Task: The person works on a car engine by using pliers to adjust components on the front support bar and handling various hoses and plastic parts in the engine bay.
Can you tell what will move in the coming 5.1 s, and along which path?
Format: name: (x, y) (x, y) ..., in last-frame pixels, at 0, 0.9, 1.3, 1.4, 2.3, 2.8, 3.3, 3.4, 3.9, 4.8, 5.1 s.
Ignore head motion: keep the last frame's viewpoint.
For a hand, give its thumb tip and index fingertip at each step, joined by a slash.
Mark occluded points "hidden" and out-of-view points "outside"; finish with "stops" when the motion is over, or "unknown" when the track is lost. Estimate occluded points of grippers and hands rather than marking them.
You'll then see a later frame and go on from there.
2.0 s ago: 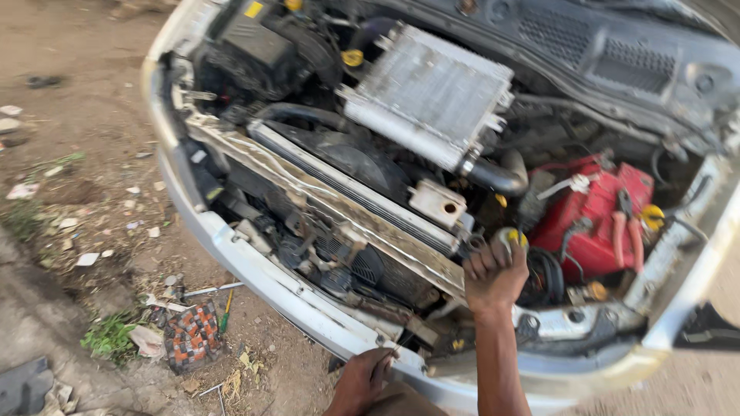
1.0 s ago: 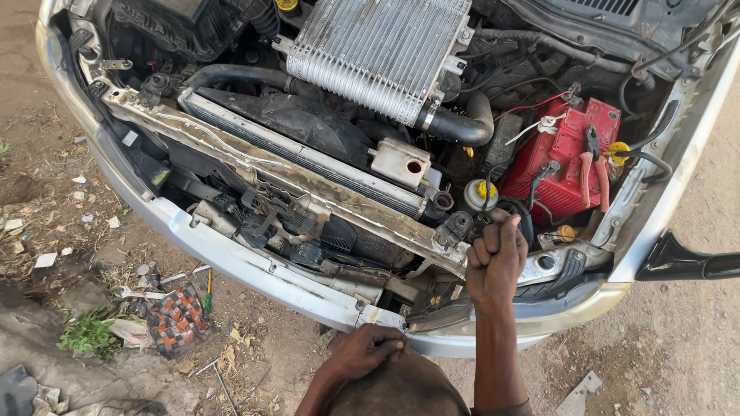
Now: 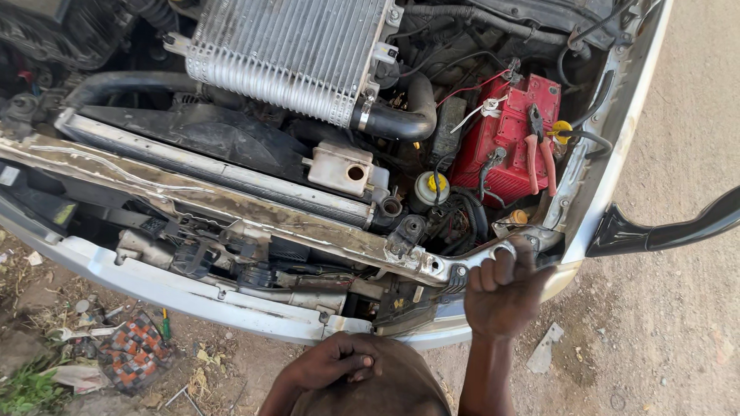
yellow reservoir cap with black hose: (563, 133) (563, 133) (563, 133) (563, 133) (563, 133) (563, 133) (563, 133) (563, 133) (580, 144) (414, 136) (409, 129)
thin metal wire: (425, 336) (489, 291) (499, 289) (498, 285) (505, 304) hidden hidden hidden (362, 273) (302, 227) (293, 226)
left hand: (370, 357)/(374, 367) (428, 318)/(439, 314) (432, 323)/(434, 320) (430, 321)/(435, 318) (461, 337)/(473, 338) (449, 318)/(447, 303) (430, 331)/(434, 321) (416, 331)/(418, 322) (354, 300)/(356, 296) (312, 288)/(323, 302) (306, 290)/(317, 303)
right hand: (552, 265)/(509, 249) (645, 282)/(615, 276) (642, 268)/(613, 272) (639, 254)/(612, 262) (633, 241)/(616, 259) (555, 215)/(541, 204) (562, 223)/(541, 240) (537, 230)/(525, 242) (592, 146)/(600, 127) (431, 145)/(418, 143) (427, 135)/(414, 135)

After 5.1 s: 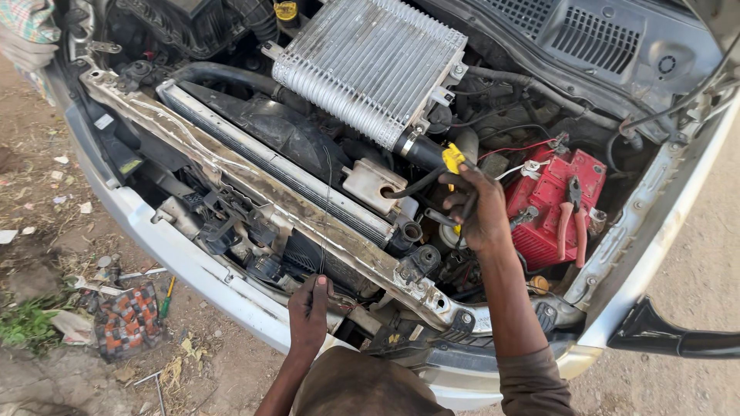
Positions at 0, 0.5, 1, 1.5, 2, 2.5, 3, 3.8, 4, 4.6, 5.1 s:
yellow reservoir cap with black hose: (453, 159) (404, 177) (388, 194) (393, 188) (407, 187) stops
thin metal wire: (327, 220) (330, 211) (356, 163) (397, 166) (401, 211) hidden hidden hidden hidden hidden hidden
left hand: (321, 279)/(327, 296) (322, 274)/(331, 293) (352, 201)/(358, 210) (393, 193)/(382, 186) (367, 207)/(378, 209) (414, 295)/(419, 316) (380, 301)/(385, 289) (398, 292)/(402, 274) (393, 290)/(398, 282) (411, 302)/(416, 303) (400, 295)/(408, 307)
right hand: (468, 167)/(456, 166) (424, 179)/(420, 163) (413, 195)/(396, 169) (420, 190)/(424, 183) (442, 218)/(440, 210) (477, 226)/(467, 238) (438, 184)/(414, 175) (468, 152)/(451, 149) (476, 151)/(459, 148) (476, 181)/(463, 189) (489, 186)/(470, 181)

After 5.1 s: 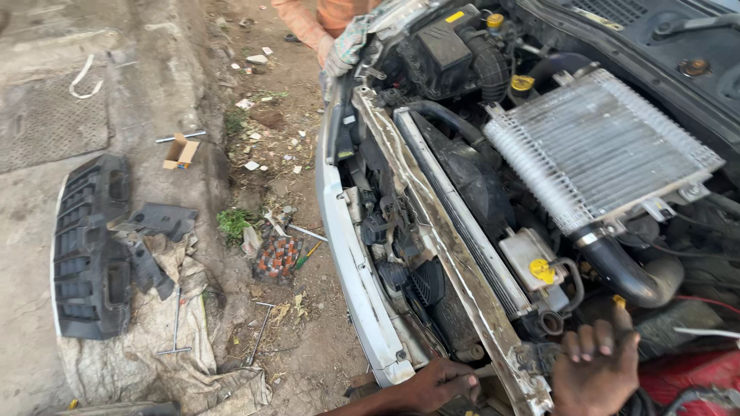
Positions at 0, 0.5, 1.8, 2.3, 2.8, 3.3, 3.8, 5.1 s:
thin metal wire: hidden hidden hidden outside (569, 388) (561, 397) (580, 411) (549, 380)
left hand: (473, 378)/(473, 398) (467, 384)/(470, 406) outside outside (478, 355)/(481, 359) (504, 341)/(514, 332) (467, 342)/(472, 332) (502, 312)/(506, 308)
right hand: (637, 340)/(615, 320) (648, 356)/(622, 351) outside/(671, 395) outside/(612, 396) outside outside outside (563, 414)/(567, 405)

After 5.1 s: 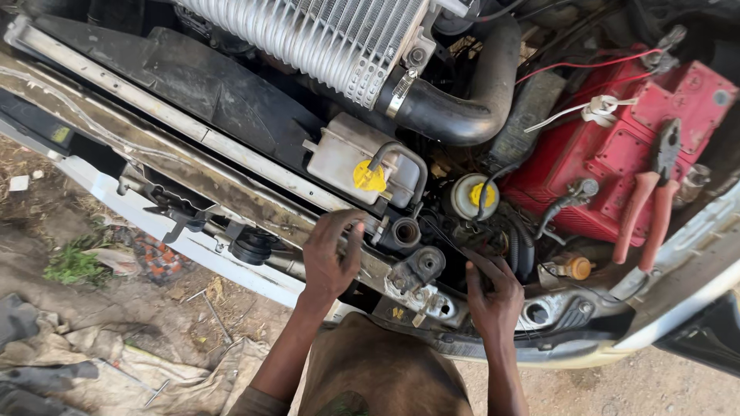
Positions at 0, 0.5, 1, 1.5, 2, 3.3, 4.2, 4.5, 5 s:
thin metal wire: (445, 235) (444, 221) (453, 242) (468, 250) (474, 248) (474, 243) (475, 254) stops
left hand: (361, 225)/(362, 214) (387, 232)/(386, 212) (379, 222)/(373, 206) (373, 228)/(369, 201) (365, 227)/(369, 197) (336, 215)/(328, 179) (307, 126)/(318, 115) (293, 154)/(312, 137) (291, 151)/(304, 133)
right hand: (470, 263)/(470, 248) (470, 253)/(471, 238) (476, 275)/(476, 260) (482, 281)/(481, 269) (483, 279)/(483, 268) (485, 278)/(487, 269) (482, 281)/(485, 272) (478, 279)/(480, 270) (468, 275)/(475, 268)

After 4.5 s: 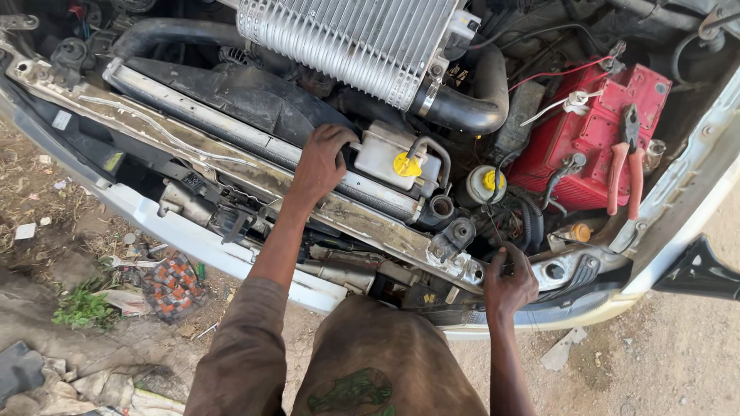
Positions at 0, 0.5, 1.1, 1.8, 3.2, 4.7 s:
left hand: (337, 155)/(354, 139) (335, 153)/(346, 136) (366, 149)/(366, 138) (363, 137)/(364, 132) (398, 185)/(415, 172) (415, 167)/(413, 168)
right hand: (505, 250)/(506, 243) (494, 249)/(498, 243) (508, 250)/(509, 243) (468, 207)/(462, 198) (437, 217)/(437, 195) (445, 178)/(443, 156)

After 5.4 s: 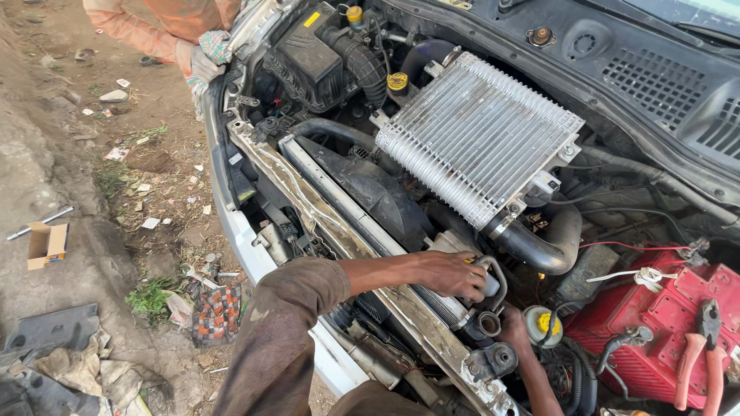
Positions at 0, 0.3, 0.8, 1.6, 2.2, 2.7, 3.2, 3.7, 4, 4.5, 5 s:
left hand: (463, 289)/(475, 302) (458, 309)/(464, 304) (462, 303)/(471, 298) (474, 302)/(479, 294) (463, 302)/(467, 293) (463, 293)/(470, 288) (464, 296)/(470, 291) (442, 311)/(448, 308) (439, 316)/(449, 304) (430, 339)/(451, 332) (437, 328)/(439, 326)
right hand: (484, 318)/(488, 304) (480, 319)/(488, 306) (485, 319)/(489, 303) (482, 316)/(484, 299) (491, 333)/(485, 315) (484, 329)/(481, 313) (485, 324)/(487, 309) (494, 342)/(492, 335) (492, 339)/(491, 331) (482, 340)/(487, 340) (473, 345)/(481, 354)

